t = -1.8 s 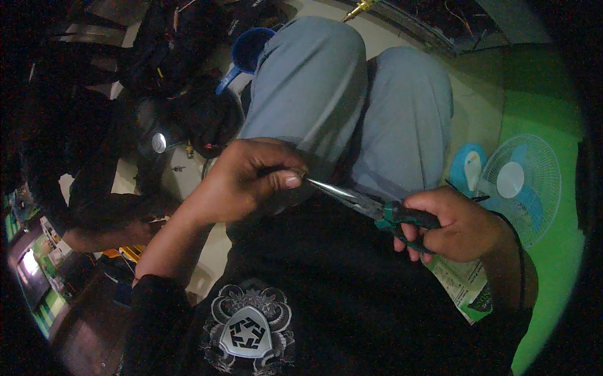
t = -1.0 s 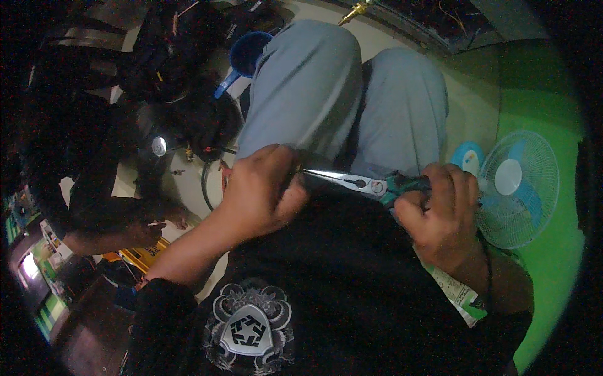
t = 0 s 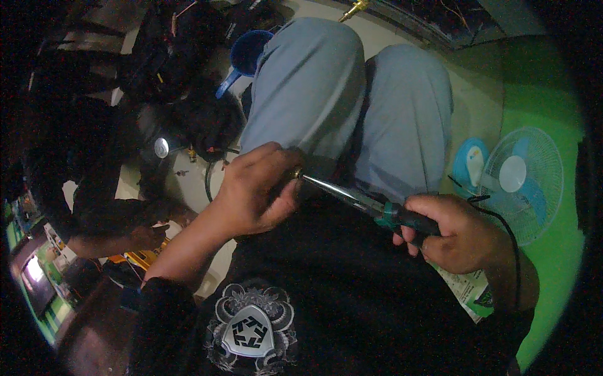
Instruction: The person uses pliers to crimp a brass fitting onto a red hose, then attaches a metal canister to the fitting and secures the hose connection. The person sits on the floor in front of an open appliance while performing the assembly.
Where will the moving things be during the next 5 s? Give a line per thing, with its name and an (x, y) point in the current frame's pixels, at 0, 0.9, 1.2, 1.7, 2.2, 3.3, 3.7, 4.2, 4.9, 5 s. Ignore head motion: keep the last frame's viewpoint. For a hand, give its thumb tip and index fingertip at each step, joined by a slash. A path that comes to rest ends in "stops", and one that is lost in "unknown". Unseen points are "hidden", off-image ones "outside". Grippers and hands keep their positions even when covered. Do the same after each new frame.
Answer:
green-handled needle-nose pliers: (377, 210) (393, 175) (382, 205) (382, 207) (390, 175) (389, 185) (390, 206) (382, 211) (392, 206) (382, 216)
red hose with brass fittings: (297, 174) (296, 166) (299, 168) (301, 172) (302, 163) (303, 170) (302, 167) (302, 173) stops
right hand: (428, 238)/(411, 235) (429, 198)/(426, 189) (432, 233)/(412, 229) (427, 238)/(416, 234) (429, 185)/(429, 178) (429, 206)/(427, 202) (432, 234)/(417, 227) (428, 237)/(415, 242) (434, 230)/(421, 224) (435, 240)/(420, 241)

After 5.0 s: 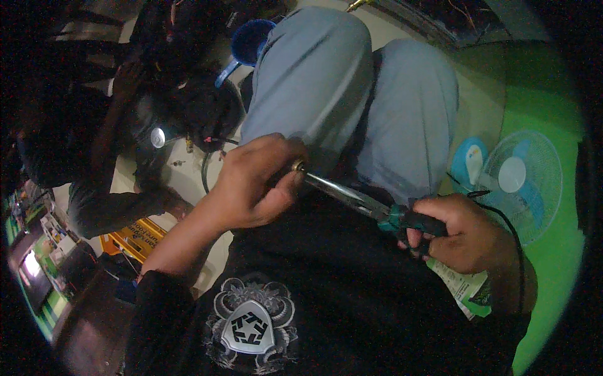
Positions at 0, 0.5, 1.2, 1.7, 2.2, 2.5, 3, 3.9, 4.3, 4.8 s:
green-handled needle-nose pliers: (383, 213) (380, 215) (396, 179) (383, 210) (386, 210) (392, 184) (398, 181) (392, 169) (393, 169) (394, 177)
red hose with brass fittings: (300, 166) (296, 170) (303, 161) (300, 167) (302, 167) (303, 162) (307, 172) (294, 143) (223, 159) (221, 163)
small brass valve insert: hidden hidden hidden hidden hidden hidden hidden (313, 135) (327, 123) (345, 117)
left hand: (291, 177)/(297, 161) (288, 183)/(297, 163) (298, 176)/(297, 163) (292, 178)/(301, 158) (296, 178)/(302, 159) (300, 175)/(303, 158) (303, 180)/(296, 169) (280, 152)/(290, 133) (272, 161)/(289, 142) (280, 139)/(297, 123)
right hand: (435, 240)/(420, 241) (424, 246)/(416, 250) (436, 190)/(437, 186) (432, 243)/(420, 245) (432, 240)/(421, 241) (428, 207)/(431, 202) (441, 191)/(448, 193) (437, 200)/(425, 179) (421, 204)/(414, 178) (411, 214)/(399, 212)

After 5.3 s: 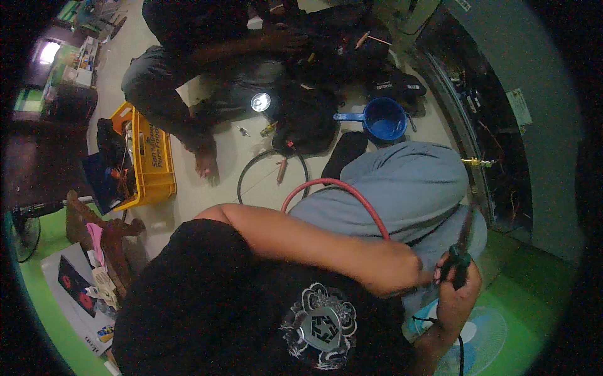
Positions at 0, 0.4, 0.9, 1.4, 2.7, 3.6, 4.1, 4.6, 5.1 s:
green-handled needle-nose pliers: (463, 244) (434, 232) (408, 226) (412, 225) (284, 143) hidden hidden (343, 213) (343, 213)
red hose with brass fittings: (334, 183) (274, 231) (274, 231) (274, 231) (274, 231) (283, 245) (319, 257) (352, 204) (352, 202)
small brass valve insert: (474, 191) (416, 181) (373, 177) (241, 137) hidden hidden hidden hidden hidden
left hand: (396, 293)/(409, 281) (419, 206)/(414, 197) (365, 152)/(377, 159) (250, 138)/(247, 139) (288, 157)/(283, 143) (324, 179)/(312, 168) (357, 162)/(353, 163) (417, 272)/(427, 260) (425, 269)/(429, 258)
right hand: (449, 266)/(447, 259) (429, 264)/(433, 247) (419, 260)/(418, 245) (417, 256)/(418, 246) (426, 239)/(431, 236) (411, 246)/(414, 243) (417, 238)/(424, 232) (419, 268)/(440, 247) (425, 266)/(444, 250)

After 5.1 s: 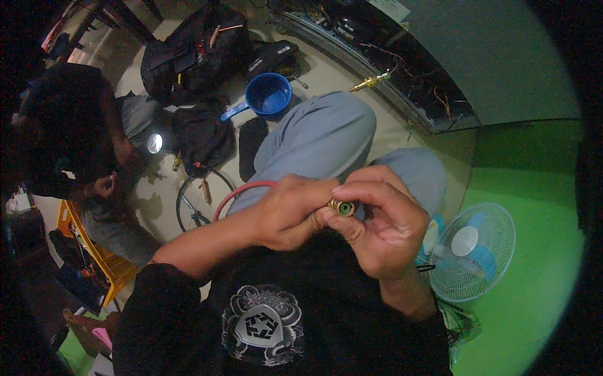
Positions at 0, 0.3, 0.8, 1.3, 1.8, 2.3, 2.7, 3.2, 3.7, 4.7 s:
red hose with brass fittings: (236, 193) (233, 190) (259, 178) (270, 243) (350, 199) (313, 193) (321, 182) (318, 186) (314, 191) (348, 127)
left hand: (339, 220)/(342, 206) (334, 213)/(327, 203) (278, 194)/(297, 148) (122, 77)/(156, 85) (416, 100)/(405, 78) (391, 137)/(390, 119) (401, 124)/(400, 109) (397, 122)/(393, 111) (391, 129)/(395, 115) (341, 85)/(345, 79)
right hand: (327, 220)/(338, 191) (328, 213)/(340, 188) (376, 164)/(382, 146) (306, 165)/(301, 161) (396, 110)/(402, 117) (344, 135)/(334, 120) (361, 122)/(340, 117) (343, 135)/(336, 125) (351, 121)/(351, 108) (381, 100)/(384, 90)

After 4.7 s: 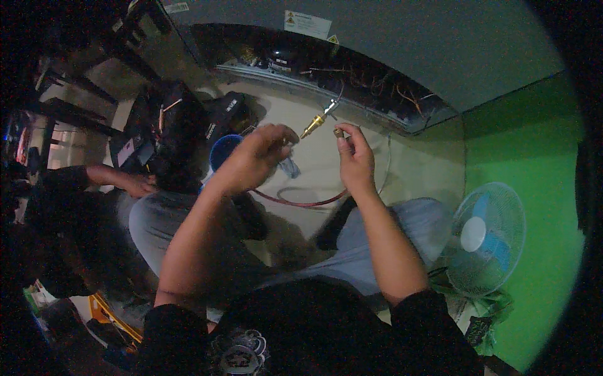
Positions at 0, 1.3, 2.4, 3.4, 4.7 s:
red hose with brass fittings: (301, 205) (349, 210) (339, 219) (337, 221) (333, 216)
left hand: (286, 151)/(290, 140) (302, 208)/(299, 199) (294, 215)/(299, 205) (291, 219)/(296, 208) (308, 261)/(300, 249)
right hand: (338, 140)/(339, 127) (318, 229)/(314, 223) (314, 268)/(312, 266) (307, 272)/(306, 271) (305, 269)/(303, 268)

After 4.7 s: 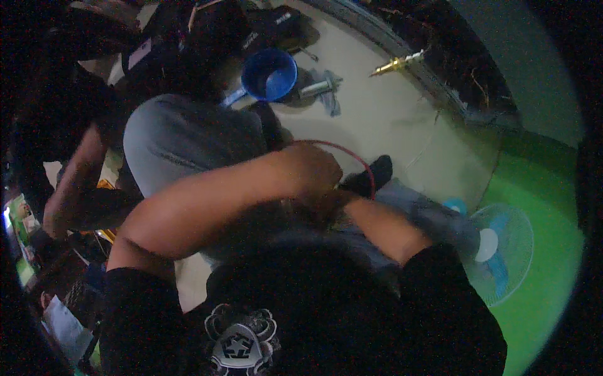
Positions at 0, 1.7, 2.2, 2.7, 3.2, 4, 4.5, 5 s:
red hose with brass fittings: (358, 159) (357, 166) (357, 164) (356, 163) (362, 189) (367, 171) stops
metal canister with blue hose: (318, 87) (318, 87) (318, 87) (318, 87) (318, 87) (337, 114) (346, 158) (445, 166)
left hand: (324, 204)/(316, 188) (325, 150)/(332, 143) (323, 147)/(330, 139) (327, 143)/(333, 128) (316, 184)/(320, 175) (304, 141)/(298, 140) (289, 127)/(287, 129) (333, 110)/(318, 103)
right hand: (309, 210)/(307, 208) (303, 197)/(300, 194) (304, 194)/(301, 190) (299, 191)/(296, 187) (333, 139)/(332, 134) (347, 124)/(334, 107) (356, 159)/(337, 142) (402, 136)/(412, 121)

